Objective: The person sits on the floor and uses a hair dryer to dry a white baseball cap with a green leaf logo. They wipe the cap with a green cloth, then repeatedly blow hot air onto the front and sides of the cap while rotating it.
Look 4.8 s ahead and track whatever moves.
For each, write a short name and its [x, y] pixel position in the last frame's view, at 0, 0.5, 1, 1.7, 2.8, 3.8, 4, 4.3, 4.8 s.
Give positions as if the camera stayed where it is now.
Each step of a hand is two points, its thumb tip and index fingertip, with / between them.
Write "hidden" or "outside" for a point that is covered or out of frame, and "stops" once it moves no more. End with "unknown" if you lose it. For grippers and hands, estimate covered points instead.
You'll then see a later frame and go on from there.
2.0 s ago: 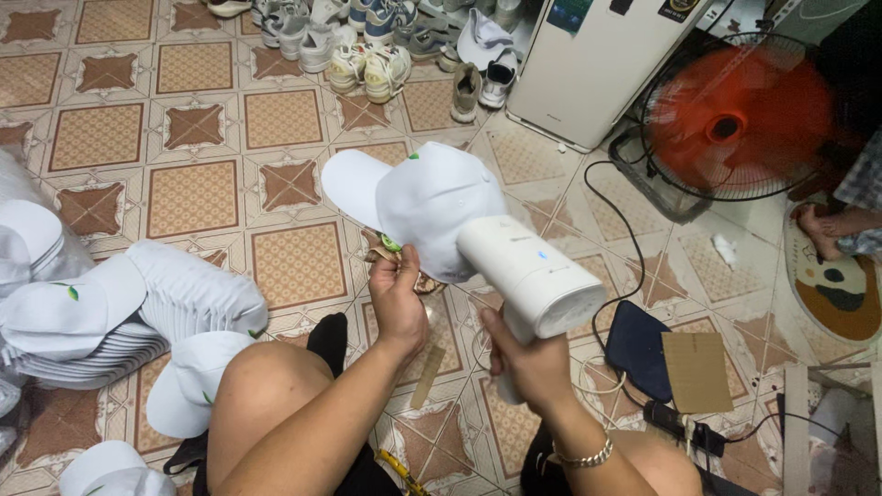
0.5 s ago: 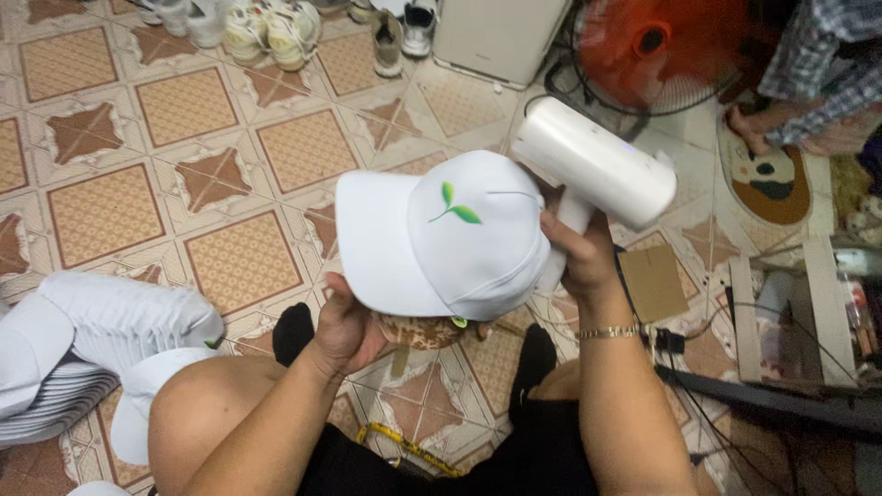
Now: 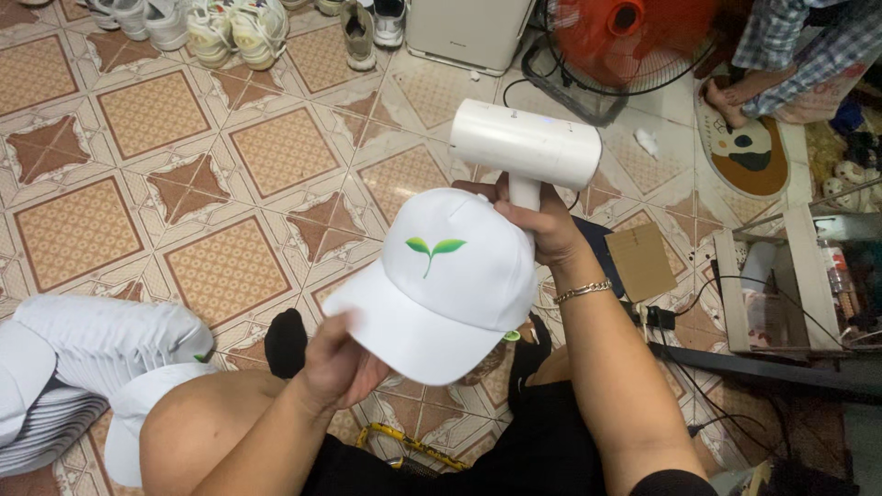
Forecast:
white baseball cap with green leaf logo: [441, 282] [339, 207] [350, 207] [351, 216] [362, 218] [309, 190] [320, 192] [344, 206] [412, 390]
white handheld hair dryer: [525, 154] [542, 157] [467, 213] [456, 239] [489, 204] [429, 353] [437, 372] [436, 376] hidden
green and brown cloth bundle: [493, 355] hidden hidden hidden hidden [393, 203] [401, 204] [423, 199] [496, 326]
left hand: [350, 330]/[418, 281] [358, 287]/[369, 247] [370, 284]/[383, 273] [370, 284]/[384, 277] [359, 296]/[371, 267] [257, 274]/[310, 197] [264, 276]/[311, 197] [309, 291]/[341, 227] outside/[439, 442]
right hand: [496, 209]/[493, 191] [508, 194]/[513, 188] [449, 249]/[457, 233] [442, 284]/[452, 268] [458, 247]/[476, 244] [454, 361]/[455, 355] [455, 381]/[459, 376] [438, 269]/[438, 277] [468, 423]/[485, 343]

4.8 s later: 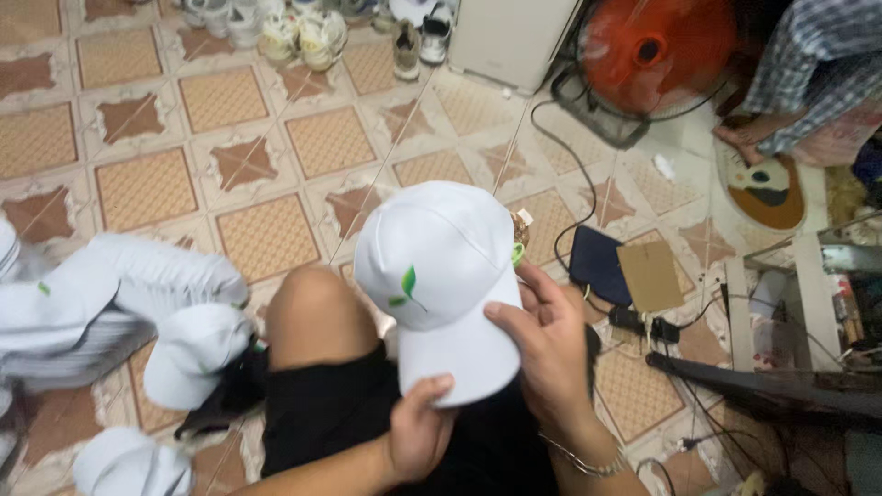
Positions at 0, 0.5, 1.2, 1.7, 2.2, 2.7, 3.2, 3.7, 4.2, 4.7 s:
white baseball cap with green leaf logo: [444, 287] [453, 472] [446, 452] [434, 469] [440, 466] [459, 455] [485, 437] [523, 319] [503, 303] [441, 179]
green and brown cloth bundle: [520, 241] [506, 390] [512, 372] [519, 388] [527, 382] [527, 365] [538, 362] [574, 353] [607, 345] hidden
left hand: [438, 384]/[458, 342] [443, 437]/[459, 407] [490, 408]/[485, 389] [490, 435]/[477, 414] [498, 428]/[483, 410] [506, 402]/[503, 380] [436, 380]/[453, 333] [399, 387]/[461, 334] [429, 367]/[463, 302] [378, 240]/[406, 189]
right hand: [489, 306]/[508, 258] [527, 445]/[513, 407] [478, 443]/[492, 397] [443, 477]/[441, 444] [451, 462]/[452, 432] [488, 423]/[470, 397] [527, 465]/[518, 401] [591, 372]/[560, 327] [560, 378]/[546, 344] [466, 324]/[466, 323]

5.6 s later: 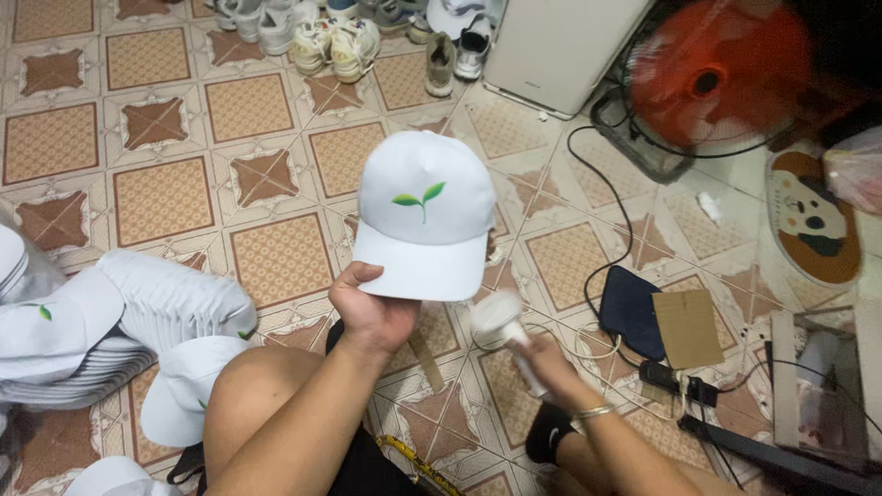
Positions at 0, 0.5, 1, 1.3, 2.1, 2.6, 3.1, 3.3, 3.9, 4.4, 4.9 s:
white baseball cap with green leaf logo: [425, 215] [456, 218] [475, 227] [478, 225] [481, 228] [481, 230] [480, 228] [497, 242] [491, 240] [489, 236] [496, 241]
white handheld hair dryer: [502, 328] [613, 291] [617, 272] [632, 263] [635, 266] [606, 276] [597, 282] [644, 265] [633, 273] [629, 274] [644, 270]
left hand: [373, 269]/[395, 226] [418, 265]/[435, 225] [429, 270]/[452, 238] [425, 273]/[452, 233] [429, 275]/[455, 235] [436, 283]/[466, 243] [437, 285]/[468, 244] [444, 296]/[484, 261] [439, 293]/[477, 257] [436, 290]/[471, 251] [442, 297]/[480, 257]
right hand: [513, 344]/[511, 353] [579, 339]/[584, 325] [587, 323]/[577, 292] [606, 316]/[589, 281] [612, 318]/[592, 282] [574, 326]/[573, 293] [568, 333]/[566, 297] [604, 311]/[601, 286] [592, 319]/[586, 290] [590, 320]/[584, 294] [605, 315]/[596, 288]

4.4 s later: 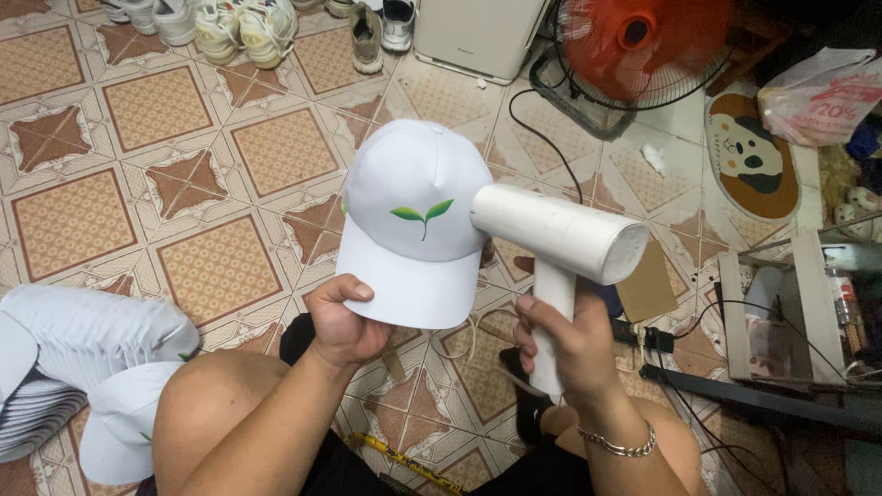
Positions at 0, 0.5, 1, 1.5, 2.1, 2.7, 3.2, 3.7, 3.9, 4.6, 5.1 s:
white baseball cap with green leaf logo: [415, 223] [422, 228] [418, 224] [410, 220] [401, 216] [389, 217] [387, 211] [389, 207] [387, 210] [397, 212] [414, 223]
white handheld hair dryer: [558, 247] [572, 240] [568, 241] [550, 250] [528, 266] [497, 279] [506, 277] [515, 267] [513, 269] [525, 263] [561, 244]
right hand: [522, 301]/[518, 272] [537, 294]/[529, 264] [532, 296]/[527, 264] [517, 303]/[516, 281] [499, 328]/[498, 289] [477, 341]/[482, 308] [480, 343]/[478, 304] [487, 329]/[489, 290] [482, 331]/[488, 294] [495, 325]/[494, 290] [528, 303]/[521, 266]

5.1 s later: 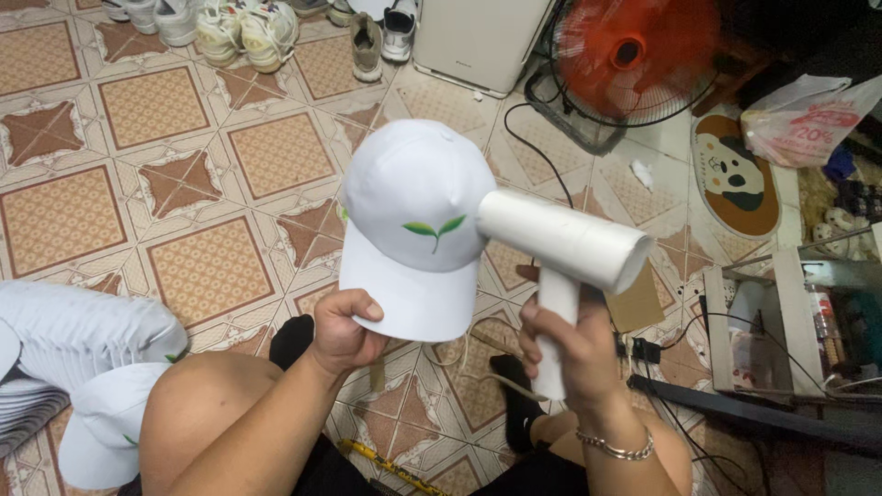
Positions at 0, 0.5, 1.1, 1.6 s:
right hand: [529, 310]/[521, 273] [527, 327]/[511, 295] [543, 315]/[533, 281] [529, 322]/[518, 289]

